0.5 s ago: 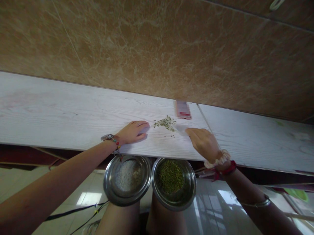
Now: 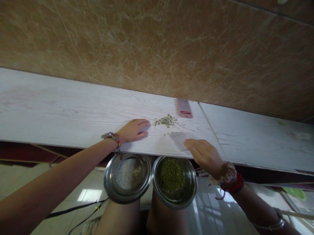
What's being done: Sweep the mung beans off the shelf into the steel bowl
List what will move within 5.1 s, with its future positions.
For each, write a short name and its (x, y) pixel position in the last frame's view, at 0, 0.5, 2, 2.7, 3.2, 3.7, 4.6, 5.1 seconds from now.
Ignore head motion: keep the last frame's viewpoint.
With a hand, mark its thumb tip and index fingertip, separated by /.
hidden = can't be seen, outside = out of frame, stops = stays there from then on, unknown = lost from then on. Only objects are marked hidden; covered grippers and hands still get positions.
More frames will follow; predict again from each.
translucent plastic scraper card: (179, 140) (188, 137) (189, 142) (189, 142) (187, 144) (189, 145) (186, 153) (184, 154)
right hand: (191, 147)/(181, 144) (200, 144)/(190, 140) (204, 146)/(194, 144) (203, 146)/(194, 144) (202, 148)/(192, 146) (203, 151)/(194, 149) (201, 159)/(190, 157) (199, 160)/(190, 162)

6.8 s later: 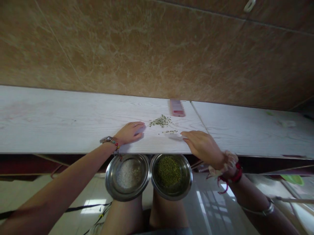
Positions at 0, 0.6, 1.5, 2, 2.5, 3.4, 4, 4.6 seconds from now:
translucent plastic scraper card: (176, 136) (176, 124) (173, 122) (176, 130) (170, 131) (172, 135) (171, 143) (173, 144)
right hand: (185, 138)/(179, 136) (186, 126)/(177, 124) (183, 125)/(175, 123) (188, 133)/(178, 132) (180, 132)/(172, 133) (182, 135)/(175, 136) (181, 144)/(175, 144) (184, 145)/(178, 145)

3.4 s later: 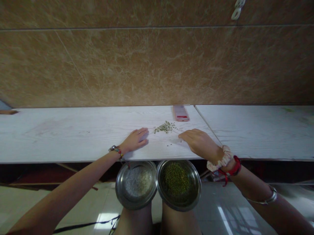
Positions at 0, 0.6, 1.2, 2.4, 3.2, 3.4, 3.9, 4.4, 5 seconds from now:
translucent plastic scraper card: (175, 139) (175, 148) (177, 148) (192, 134) (183, 138) (186, 143) (190, 149) (190, 150) (187, 147)
left hand: (147, 140)/(149, 133) (147, 140)/(148, 133) (147, 140)/(148, 133) (148, 142)/(153, 136) (149, 144)/(156, 141) stops
right hand: (185, 139)/(179, 141) (185, 148)/(179, 148) (188, 149)/(182, 149) (204, 134)/(198, 136) (195, 140)/(188, 140) (198, 144)/(190, 144) (203, 150)/(194, 150) (206, 152)/(195, 152) (201, 150)/(193, 150)

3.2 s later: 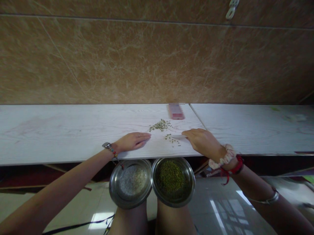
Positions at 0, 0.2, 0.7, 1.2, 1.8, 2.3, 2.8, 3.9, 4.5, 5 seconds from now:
translucent plastic scraper card: (178, 136) (181, 141) (184, 147) (185, 148) (182, 145) (179, 141) (178, 142) (181, 150) (179, 147) (181, 141)
right hand: (190, 138)/(183, 138) (193, 141)/(185, 141) (197, 147)/(189, 147) (199, 150)/(189, 149) (195, 147)/(187, 148) (191, 143)/(184, 143) (191, 144)/(184, 144) (195, 149)/(187, 152) (192, 151)/(186, 153) (194, 142)/(188, 143)

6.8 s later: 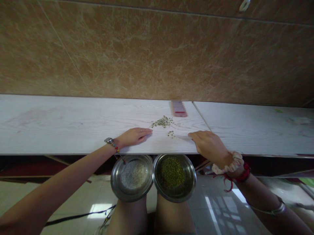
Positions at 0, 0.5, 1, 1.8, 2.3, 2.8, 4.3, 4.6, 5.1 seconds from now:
translucent plastic scraper card: (184, 138) (182, 147) (184, 138) (180, 134) (185, 139) (185, 141) (184, 145) (183, 151) (180, 145)
right hand: (197, 139)/(189, 139) (197, 148)/(188, 149) (196, 139)/(188, 138) (195, 135)/(186, 136) (200, 140)/(190, 141) (200, 142)/(190, 142) (198, 145)/(189, 145) (197, 151)/(189, 153) (194, 144)/(185, 145)

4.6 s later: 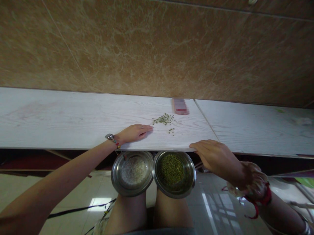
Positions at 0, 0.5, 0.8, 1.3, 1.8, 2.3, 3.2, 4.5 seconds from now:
translucent plastic scraper card: (184, 148) (181, 142) (185, 133) (181, 135) (182, 137) (183, 137) (182, 137) (183, 135)
right hand: (199, 149)/(190, 151) (195, 142)/(186, 143) (198, 135)/(191, 135) (194, 135)/(186, 136) (196, 136)/(187, 137) (196, 137)/(188, 138) (196, 137)/(188, 139) (195, 135)/(188, 136)

